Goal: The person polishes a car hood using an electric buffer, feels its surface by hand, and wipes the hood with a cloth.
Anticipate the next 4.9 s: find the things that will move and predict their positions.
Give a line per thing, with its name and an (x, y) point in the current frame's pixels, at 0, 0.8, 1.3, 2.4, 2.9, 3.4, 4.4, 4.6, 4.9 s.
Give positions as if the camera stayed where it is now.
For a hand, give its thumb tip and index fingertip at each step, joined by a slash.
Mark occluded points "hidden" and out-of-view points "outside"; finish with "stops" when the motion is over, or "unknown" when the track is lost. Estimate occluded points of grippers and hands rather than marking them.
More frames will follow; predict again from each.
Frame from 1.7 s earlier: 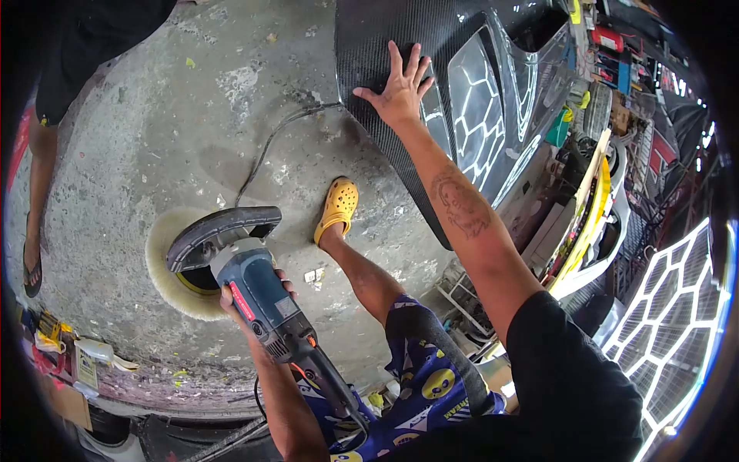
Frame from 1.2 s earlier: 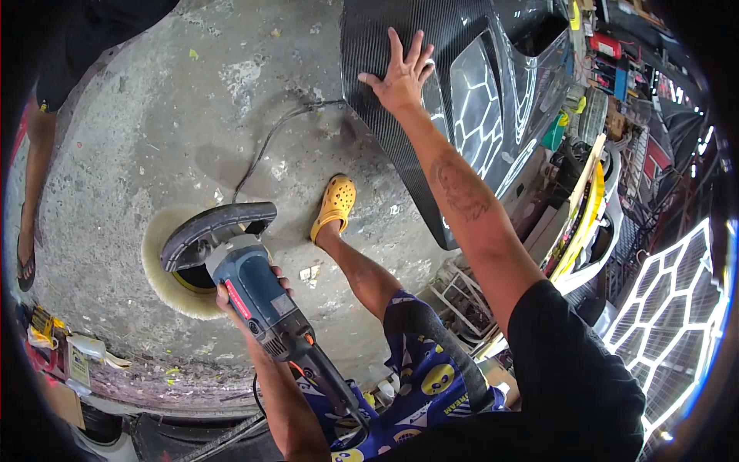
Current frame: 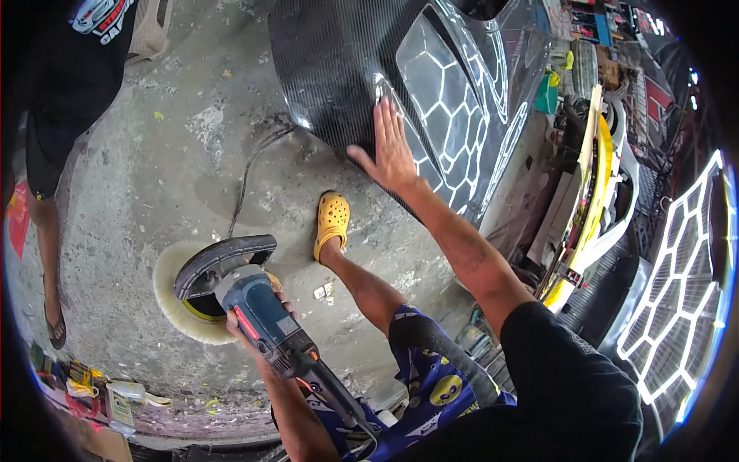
electric buffer with white wool pad: (245, 300) (244, 366) outside (574, 377) (578, 313) (541, 291) (543, 288) (551, 291) (560, 300)
left hand: (223, 312)/(270, 290) (240, 412)/(285, 381) outside (567, 396)/(553, 386) (570, 338)/(573, 326) (542, 306)/(544, 298) (547, 303)/(550, 289) (551, 309)/(555, 292) (572, 296)/(573, 289)
right hand: (353, 150)/(384, 104) (434, 311)/(426, 283) (505, 372)/(487, 357) (483, 392)/(478, 387) (509, 378)/(503, 374) (507, 375)/(501, 373) (514, 355)/(509, 353) (522, 352)/(517, 349) (523, 345)/(518, 342)

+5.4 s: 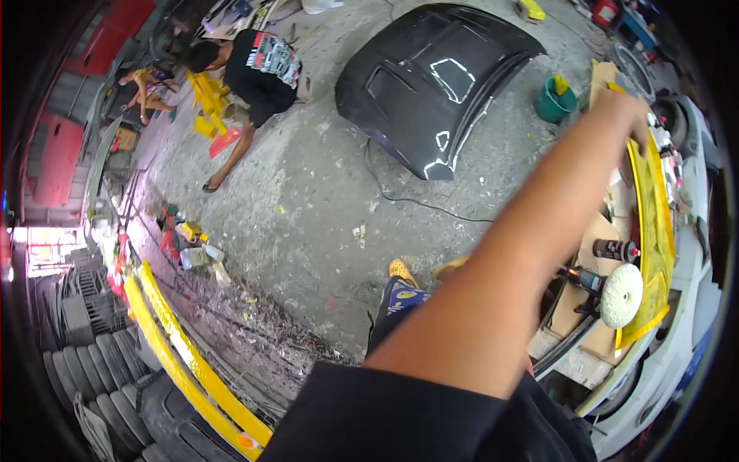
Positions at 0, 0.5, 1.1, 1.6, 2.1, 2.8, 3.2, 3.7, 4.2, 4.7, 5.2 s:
yellow wiping cloth: (560, 84) (560, 84) (560, 84) (560, 84) (560, 84) (560, 84) (559, 82) (578, 47) (566, 47) (565, 133) (511, 127)
left hand: (636, 151)/(623, 142) (434, 123)/(427, 124) (401, 200)/(394, 201) (505, 106)/(497, 106) (489, 50)/(484, 52) (523, 89)/(522, 98) (550, 102)/(547, 113) (552, 106)/(550, 113) (584, 65)/(565, 48) (565, 158)/(561, 162) (540, 151)/(536, 151)
right hand: (501, 336)/(499, 335) (517, 289)/(513, 292) (517, 316)/(520, 310) (535, 261)/(533, 264) (585, 161)/(583, 166) (563, 87)/(564, 87) (557, 84)/(560, 88) (579, 43)/(580, 45) (579, 50)/(575, 51) (554, 100)/(550, 104) (509, 112)/(493, 110)

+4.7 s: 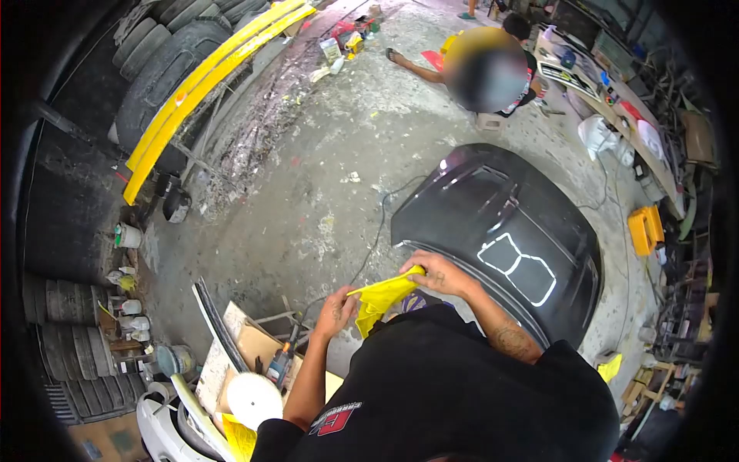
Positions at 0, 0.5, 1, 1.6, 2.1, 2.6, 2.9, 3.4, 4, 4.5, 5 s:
yellow wiping cloth: (381, 296) (345, 188) (358, 133) (283, 80) (360, 44) (418, 52) (443, 100) (463, 155) (470, 144) (477, 149) (473, 162)
left hand: (358, 297)/(357, 296) (307, 191)/(311, 192) (308, 148)/(313, 145) (286, 76)/(289, 75) (357, 35)/(359, 39) (424, 42)/(425, 55) (449, 95)/(448, 103) (459, 161)/(469, 158) (469, 150)/(472, 143) (479, 155)/(484, 148) (472, 171)/(481, 163)
right hand: (413, 279)/(405, 271) (378, 207)/(385, 198) (362, 118)/(356, 115) (311, 65)/(318, 59) (355, 52)/(364, 55) (418, 58)/(436, 59) (400, 109)/(408, 121) (407, 126)/(407, 132) (416, 129)/(415, 133) stops

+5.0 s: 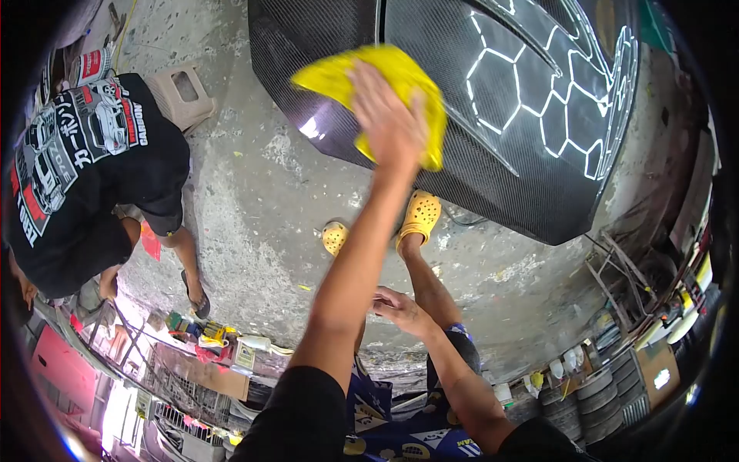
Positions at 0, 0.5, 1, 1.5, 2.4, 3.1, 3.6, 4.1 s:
yellow wiping cloth: (381, 98) (353, 108) (369, 140) (335, 96) (342, 122) (254, 387) (334, 438) (513, 423)
left hand: (420, 97)/(368, 70) (368, 99)/(316, 94) (382, 138)/(334, 131) (354, 95)/(309, 85) (351, 124)/(310, 108) (243, 362)/(237, 351) (337, 441)/(309, 421) (532, 456)/(522, 442)
right hand: (370, 307)/(364, 295) (375, 305)/(367, 293) (375, 312)/(370, 302) (367, 316)/(363, 303) (365, 319)/(358, 304) (475, 420)/(472, 396) (468, 442)/(471, 429) (470, 449)/(468, 440)

